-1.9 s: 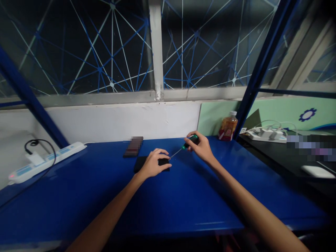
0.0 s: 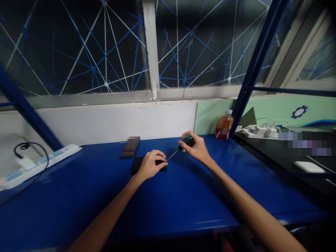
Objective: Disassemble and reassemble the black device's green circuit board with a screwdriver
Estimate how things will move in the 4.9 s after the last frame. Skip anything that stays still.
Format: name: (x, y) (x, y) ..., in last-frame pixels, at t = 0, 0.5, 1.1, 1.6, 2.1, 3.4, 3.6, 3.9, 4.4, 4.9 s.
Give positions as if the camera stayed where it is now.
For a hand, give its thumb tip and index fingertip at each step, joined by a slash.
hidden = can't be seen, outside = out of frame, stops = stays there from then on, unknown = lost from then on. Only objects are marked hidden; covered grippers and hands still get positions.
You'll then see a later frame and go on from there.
flat black device with white label: (149, 165) (149, 165) (151, 155) stops
left hand: (168, 163)/(167, 164) (167, 175)/(169, 153) (164, 161)/(164, 146) stops
right hand: (180, 142)/(182, 140) (182, 140)/(184, 138) (187, 133)/(190, 132) (186, 135)/(188, 133) (189, 135)/(190, 131) (185, 136)/(189, 131) (188, 136)/(189, 129) (188, 138)/(191, 134) (186, 137)/(191, 128) (187, 142)/(189, 130)

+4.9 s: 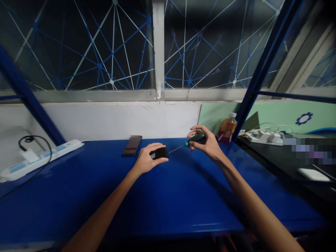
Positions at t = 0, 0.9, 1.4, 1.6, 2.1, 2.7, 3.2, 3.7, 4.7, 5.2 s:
flat black device with white label: (154, 155) (155, 155) (154, 156) (154, 155) (155, 155) (154, 155) (152, 162) (151, 163) (153, 162) (153, 162)
green and black screwdriver: (187, 143) (188, 145) (187, 143) (188, 143) (188, 144) (187, 144) (185, 148) (186, 158) (188, 162) (188, 162)
left hand: (167, 159)/(167, 148) (168, 161)/(167, 149) (168, 160)/(168, 149) (168, 160)/(167, 148) (167, 160)/(167, 149) (167, 160)/(167, 149) (168, 164)/(168, 152) (169, 171)/(169, 156) stops
right hand: (191, 143)/(193, 130) (191, 142)/(192, 133) (190, 139)/(192, 132) (192, 143)/(193, 134) (192, 139)/(192, 131) (193, 139)/(194, 132) (189, 142)/(191, 139) (190, 150)/(196, 158) (193, 163)/(194, 162) (193, 161)/(194, 162)

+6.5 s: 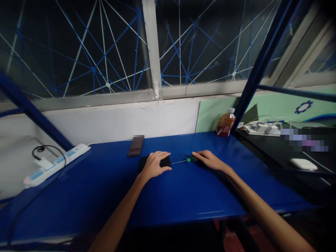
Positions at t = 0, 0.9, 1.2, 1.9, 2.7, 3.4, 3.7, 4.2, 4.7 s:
right hand: (194, 154)/(201, 162) (193, 162)/(195, 157) (193, 157)/(194, 159) (193, 161)/(195, 155) (193, 160)/(198, 162) (192, 160)/(193, 162) (192, 166)/(192, 161) (192, 164)/(198, 171) (195, 156)/(195, 159)

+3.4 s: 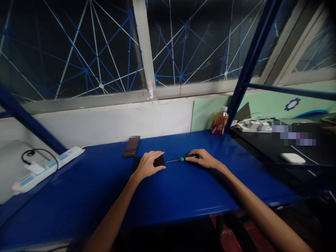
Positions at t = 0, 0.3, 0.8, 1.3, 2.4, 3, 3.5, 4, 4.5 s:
flat black device with white label: (149, 163) (150, 164) (150, 164) (150, 163) (151, 163) (153, 160) (153, 160) (155, 162) (162, 163)
green and black screwdriver: (183, 160) (184, 161) (184, 164) (187, 154) (189, 154) stops
left hand: (165, 167)/(165, 153) (167, 171)/(167, 155) (168, 172)/(168, 157) (166, 171)/(166, 153) (159, 169)/(160, 151) (161, 165)/(159, 150) (161, 162)/(158, 151) (144, 160)/(155, 145) (152, 167)/(169, 157)
right hand: (187, 159)/(188, 160) (187, 165)/(187, 160) (186, 162)/(193, 169) (189, 155)/(190, 157) (189, 153)/(191, 156) stops

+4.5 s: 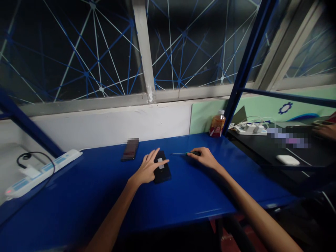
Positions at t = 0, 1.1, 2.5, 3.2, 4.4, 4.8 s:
flat black device with white label: (161, 166) (153, 168) stops
green and black screwdriver: (188, 154) (185, 156) (182, 160) (183, 160) (183, 159) (185, 158)
left hand: (150, 170)/(168, 159) (158, 165)/(156, 160) (165, 163)/(165, 163) stops
right hand: (189, 153)/(190, 157) (187, 156)/(188, 159) (184, 160)/(184, 162) (185, 160)/(184, 162) (186, 161)/(185, 160) (187, 158)/(186, 159)

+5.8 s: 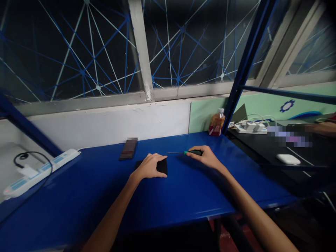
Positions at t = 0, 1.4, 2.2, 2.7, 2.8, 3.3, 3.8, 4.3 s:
green and black screwdriver: (186, 153) (183, 153) (183, 153) (183, 153) (183, 153) (184, 152) (187, 154) (187, 162)
left hand: (167, 177)/(168, 157) (163, 168)/(164, 149) (162, 166)/(163, 147) (164, 167)/(166, 150) (164, 167)/(166, 151) (164, 166)/(166, 152) (163, 174)/(167, 153) (164, 179)/(168, 158)
right hand: (189, 154)/(188, 155) (185, 156)/(184, 155) (185, 156)/(184, 154) (186, 155)/(184, 154) (186, 155)/(184, 155) (186, 155)/(185, 154) (189, 155)/(189, 157) (189, 162)/(191, 164)

